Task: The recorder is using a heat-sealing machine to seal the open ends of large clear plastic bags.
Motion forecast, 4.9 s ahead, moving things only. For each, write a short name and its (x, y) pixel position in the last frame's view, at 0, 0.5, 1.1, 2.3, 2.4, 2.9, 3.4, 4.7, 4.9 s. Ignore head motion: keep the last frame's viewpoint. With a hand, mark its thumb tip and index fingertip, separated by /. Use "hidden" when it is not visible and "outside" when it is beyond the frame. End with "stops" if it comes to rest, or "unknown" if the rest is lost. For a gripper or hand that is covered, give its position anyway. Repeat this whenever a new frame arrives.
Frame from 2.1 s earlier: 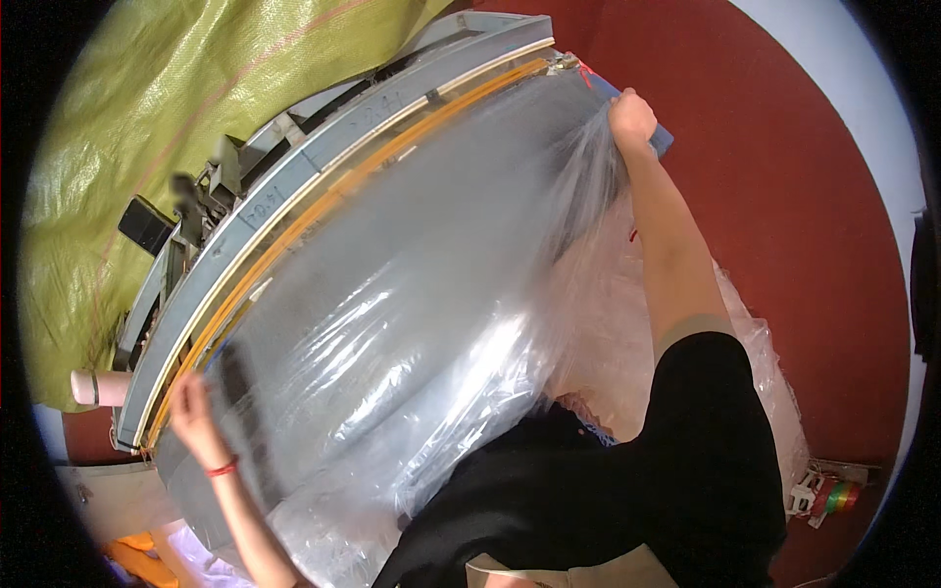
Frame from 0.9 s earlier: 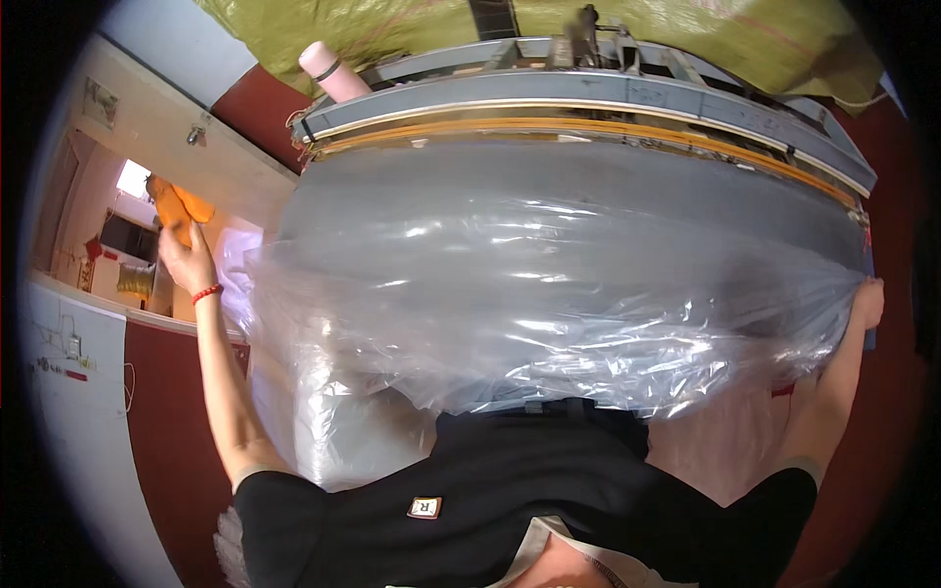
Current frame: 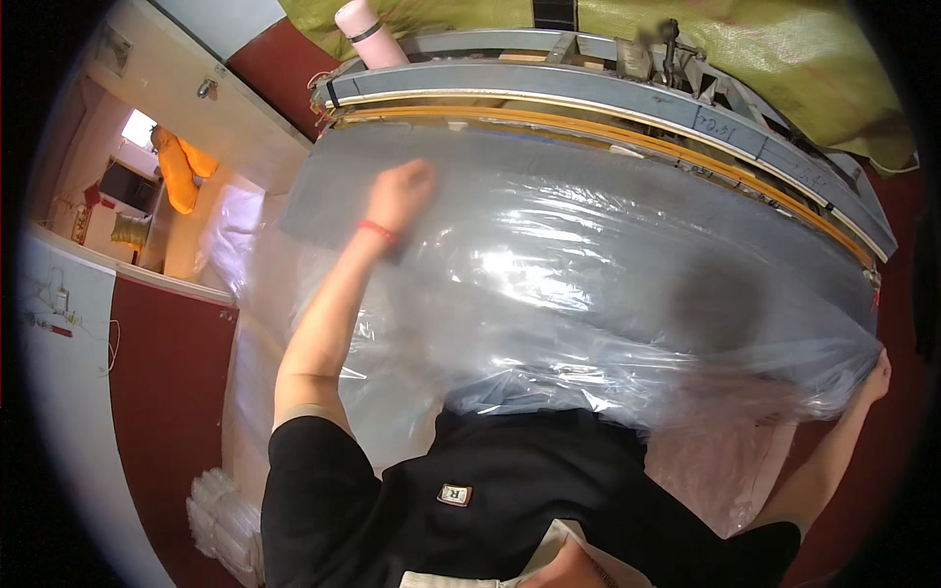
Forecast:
large clear plastic bag: (566, 301) (596, 315) (640, 268) (546, 287) (546, 289) (518, 310) (476, 347) (698, 363) (701, 364)
left hand: (433, 180)/(428, 179) (447, 182)/(444, 167) (379, 114)/(379, 123) (361, 190)/(362, 184) (358, 196)/(358, 190) (352, 298)/(355, 294) (285, 253)/(293, 245) (791, 341)/(784, 332) (810, 317)/(808, 312)
right hand: (884, 351)/(883, 349) (895, 406)/(895, 401) (862, 254)/(859, 258) (854, 243)/(868, 230) (813, 214)/(826, 193) (631, 176)/(633, 175) (890, 374)/(890, 368) (862, 324)/(864, 335) (862, 323)/(864, 333)

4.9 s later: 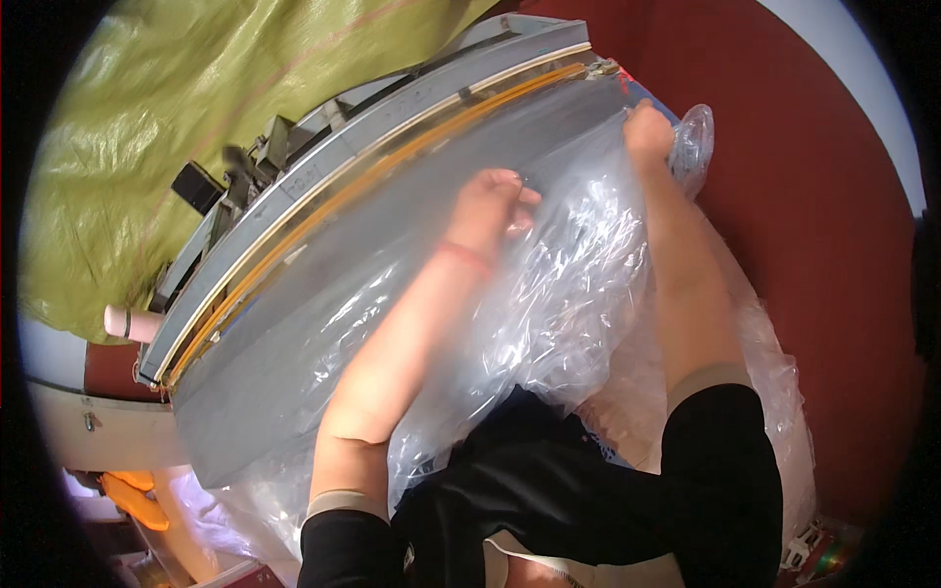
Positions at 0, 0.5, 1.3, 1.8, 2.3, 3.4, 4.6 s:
large clear plastic bag: (507, 316) (358, 380) (372, 382) (401, 368) (388, 328) (377, 333) (328, 419)
left hand: (528, 192)/(527, 188) (171, 497)/(162, 442) (247, 436)/(235, 428) (252, 365)/(245, 361) (194, 364)/(201, 365) (192, 368)/(201, 378) (241, 376)/(225, 373)
right hand: (632, 111)/(645, 114) (636, 108)/(648, 108) (643, 103)/(653, 105) (724, 107)/(721, 107) (606, 68)/(612, 71) (615, 84)/(621, 81) (234, 344)/(233, 342)

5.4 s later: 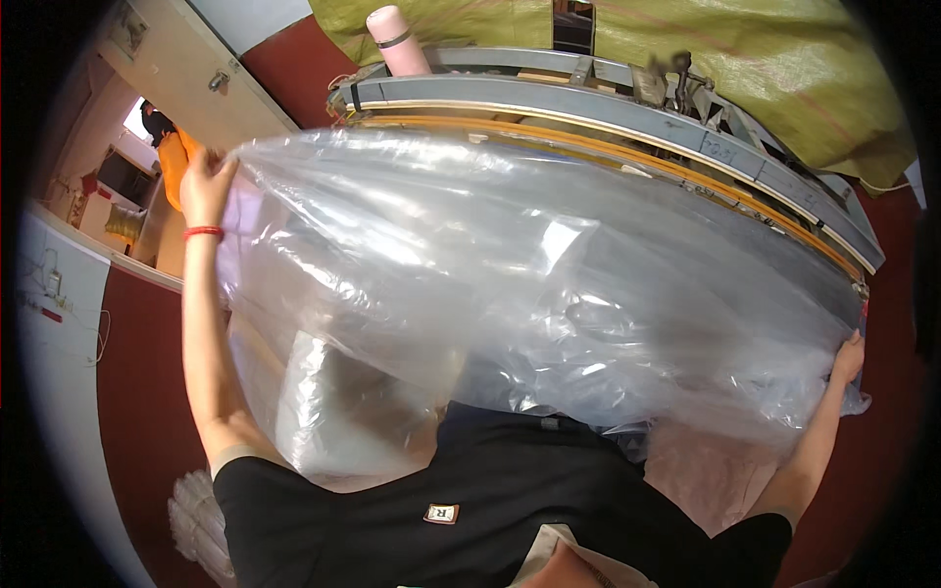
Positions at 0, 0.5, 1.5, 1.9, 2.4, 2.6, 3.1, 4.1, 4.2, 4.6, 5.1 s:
large clear plastic bag: (537, 294) (563, 309) (606, 314) (647, 307) (653, 280) (651, 282) (589, 292) (606, 315) (604, 318) (601, 329) (596, 309)
left hand: (229, 157)/(223, 158) (443, 264)/(444, 231) (550, 170)/(542, 160) (471, 126)/(473, 130) (438, 117)/(436, 127) (428, 116)/(435, 124) (419, 152)/(420, 147) (434, 297)/(440, 263) (416, 304)/(425, 284) (487, 367)/(495, 373) (388, 177)/(392, 184)
right hand: (857, 330)/(855, 338) (861, 352)/(860, 362) (876, 405)/(873, 399) (870, 317)/(868, 317) (846, 264)/(846, 272) (854, 276)/(854, 279) (754, 172)/(761, 167) (829, 324)/(830, 336) stops

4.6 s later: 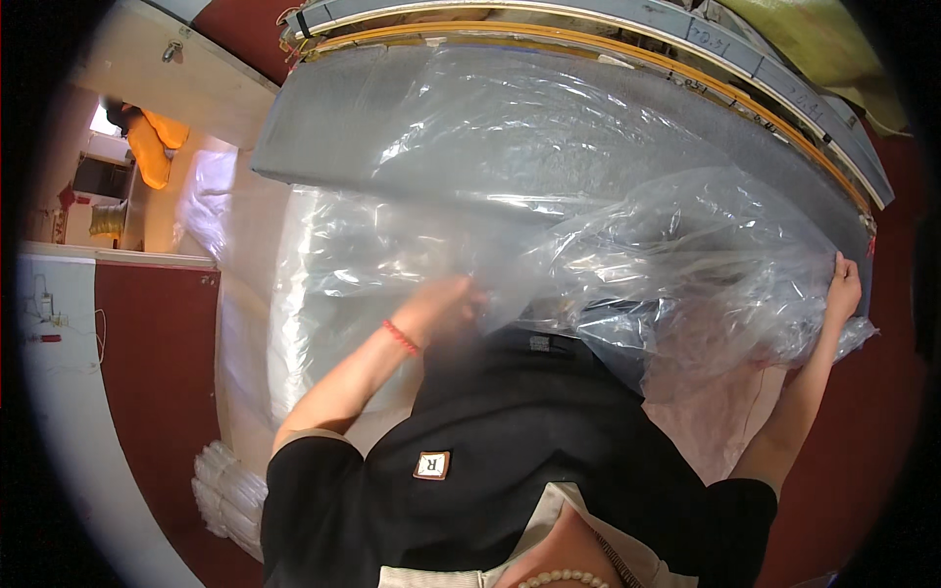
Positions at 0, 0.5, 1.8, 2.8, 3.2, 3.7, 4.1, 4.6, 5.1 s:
large clear plastic bag: (588, 235) (574, 213) (608, 204) (598, 189) (591, 192) (601, 201) (582, 208) (554, 204) (509, 176)
left hand: (464, 282)/(475, 288) (330, 88)/(335, 95) (448, 53)/(430, 53) (373, 33)/(370, 43) (357, 46)/(358, 47) (416, 101)/(408, 101) (508, 134)/(506, 125) (475, 111)/(455, 76) (198, 125)/(194, 125)
right hand: (841, 253)/(842, 263) (842, 255)/(843, 265) (841, 259)/(841, 270) (828, 166)/(829, 174) (838, 175)/(843, 181) (806, 314)/(809, 317) (729, 248)/(737, 232) (519, 17)/(509, 24) (861, 229)/(860, 229)

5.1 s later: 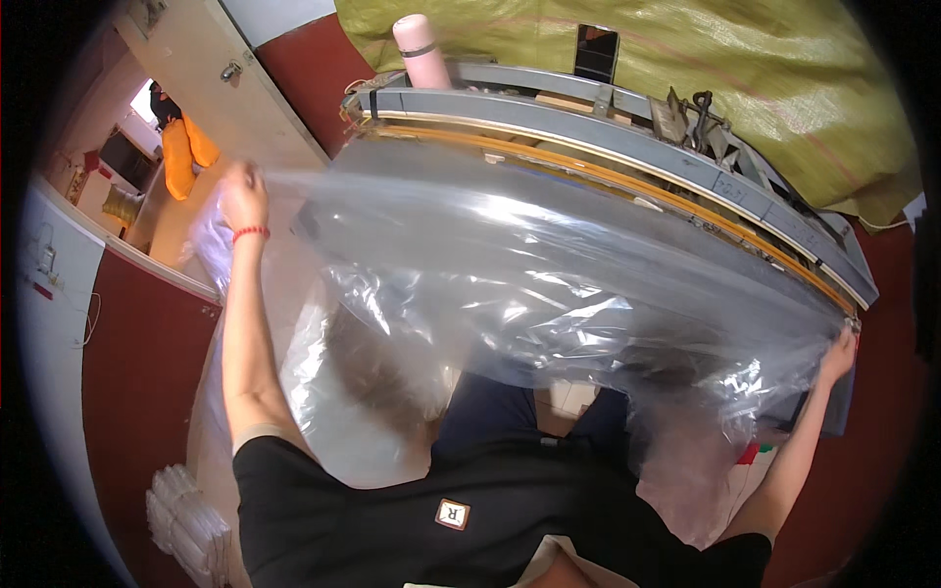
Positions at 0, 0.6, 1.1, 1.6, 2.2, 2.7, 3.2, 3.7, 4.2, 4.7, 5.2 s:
large clear plastic bag: (537, 294) (549, 300) (563, 288) (807, 395) (807, 395) (807, 395) (807, 395) (807, 395) (807, 395) (807, 395) hidden
large clear plastic bag: hidden (377, 375) (358, 381) (281, 384) (307, 404) (211, 356) (430, 336) (593, 338) (648, 352) (649, 347) (680, 354)
left hand: (256, 171)/(250, 169) (371, 166)/(356, 153) (321, 298)/(324, 301) (206, 327)/(207, 325) (241, 343)/(240, 313) (131, 410)/(113, 398) (308, 370)/(308, 339) (652, 201)/(652, 200) (694, 270)/(695, 252) (682, 264)/(678, 262) (596, 264)/(586, 266)
right hand: (846, 329)/(845, 329) (848, 358)/(851, 362) (864, 321)/(862, 325) (710, 185)/(710, 180) (403, 442)/(394, 423) (608, 28)/(602, 16) (627, 273)/(608, 262) (722, 358)/(714, 347) (778, 272)/(774, 271) (755, 246)/(719, 237) (822, 349)/(823, 351)

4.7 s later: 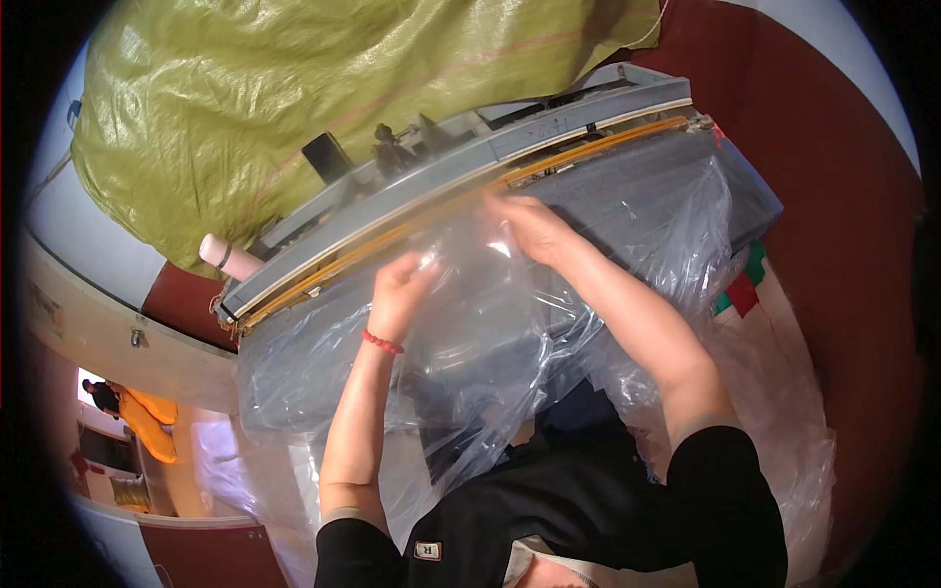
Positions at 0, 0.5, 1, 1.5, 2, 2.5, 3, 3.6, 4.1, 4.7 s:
large clear plastic bag: (470, 338) (546, 308) (530, 328) (407, 366) (429, 361) (474, 366) (452, 360) (462, 335) (451, 329) (429, 349)
left hand: (438, 265)/(439, 264) (415, 309)/(409, 316) (364, 359)/(365, 361) (215, 377)/(206, 372) (277, 375)/(264, 374) (346, 366)/(330, 340) (330, 327)/(322, 329) (277, 313)/(282, 314) (270, 304)/(276, 314) (261, 335)/(259, 332)
right hand: (495, 189)/(477, 208) (687, 175)/(690, 176) (701, 164)/(716, 165) (719, 155)/(727, 150) (723, 153)/(730, 149) (721, 152)/(729, 154) (753, 140)/(752, 140) (678, 128)/(684, 131) (672, 120)/(680, 124) (567, 117)/(580, 98)

